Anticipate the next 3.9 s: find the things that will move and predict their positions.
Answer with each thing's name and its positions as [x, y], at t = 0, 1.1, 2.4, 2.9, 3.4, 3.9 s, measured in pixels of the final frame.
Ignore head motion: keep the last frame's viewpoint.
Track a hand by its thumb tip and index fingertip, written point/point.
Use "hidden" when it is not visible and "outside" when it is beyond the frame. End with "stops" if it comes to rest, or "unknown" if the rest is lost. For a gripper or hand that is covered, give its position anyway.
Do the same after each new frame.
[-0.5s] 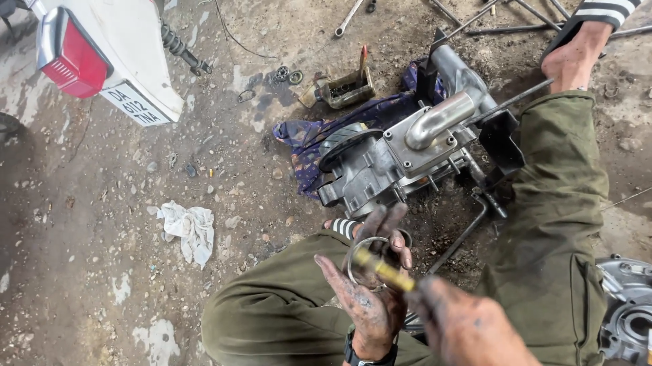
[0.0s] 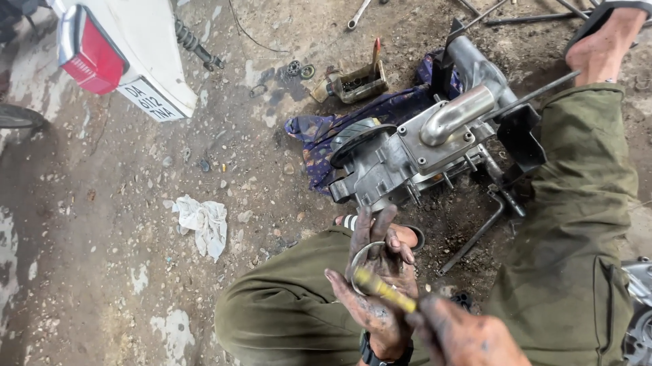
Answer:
thin metal ring: [375, 268] [371, 275] [365, 273] [365, 270] [367, 259] [398, 261]
yellow-handled wire brush: [391, 295] [396, 275] [374, 297] [379, 287] [443, 245] [446, 217]
left hand: [324, 273]/[361, 212] [314, 283]/[359, 222] [359, 262]/[369, 287] [331, 283]/[344, 227] [327, 265]/[343, 208] [354, 265]/[396, 214]
right hand: [424, 318]/[423, 314] [419, 323]/[420, 315] [408, 324]/[412, 313] [402, 309]/[418, 300] [450, 272]/[440, 282] [423, 248]/[420, 237]

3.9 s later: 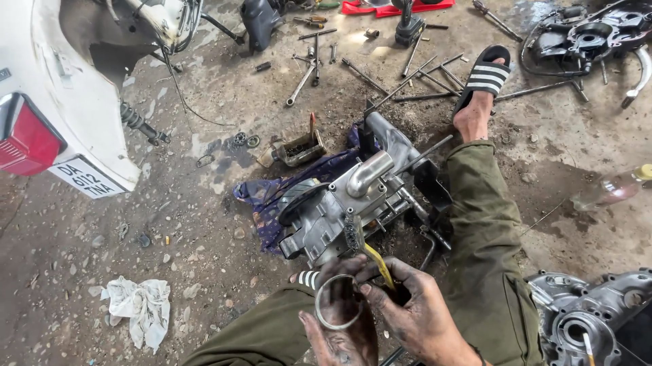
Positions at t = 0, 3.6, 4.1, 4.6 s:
thin metal ring: [339, 302] [332, 300] [336, 297] [316, 272]
yellow-handled wire brush: [375, 258] [341, 335] [354, 296] [373, 288]
left hand: [301, 312]/[334, 261] [300, 331]/[344, 275] [273, 321]/[358, 257] [277, 272]/[317, 240]
right hand: [360, 288]/[357, 279] [380, 351]/[372, 332] [387, 332]/[383, 321] [398, 312]/[391, 287]

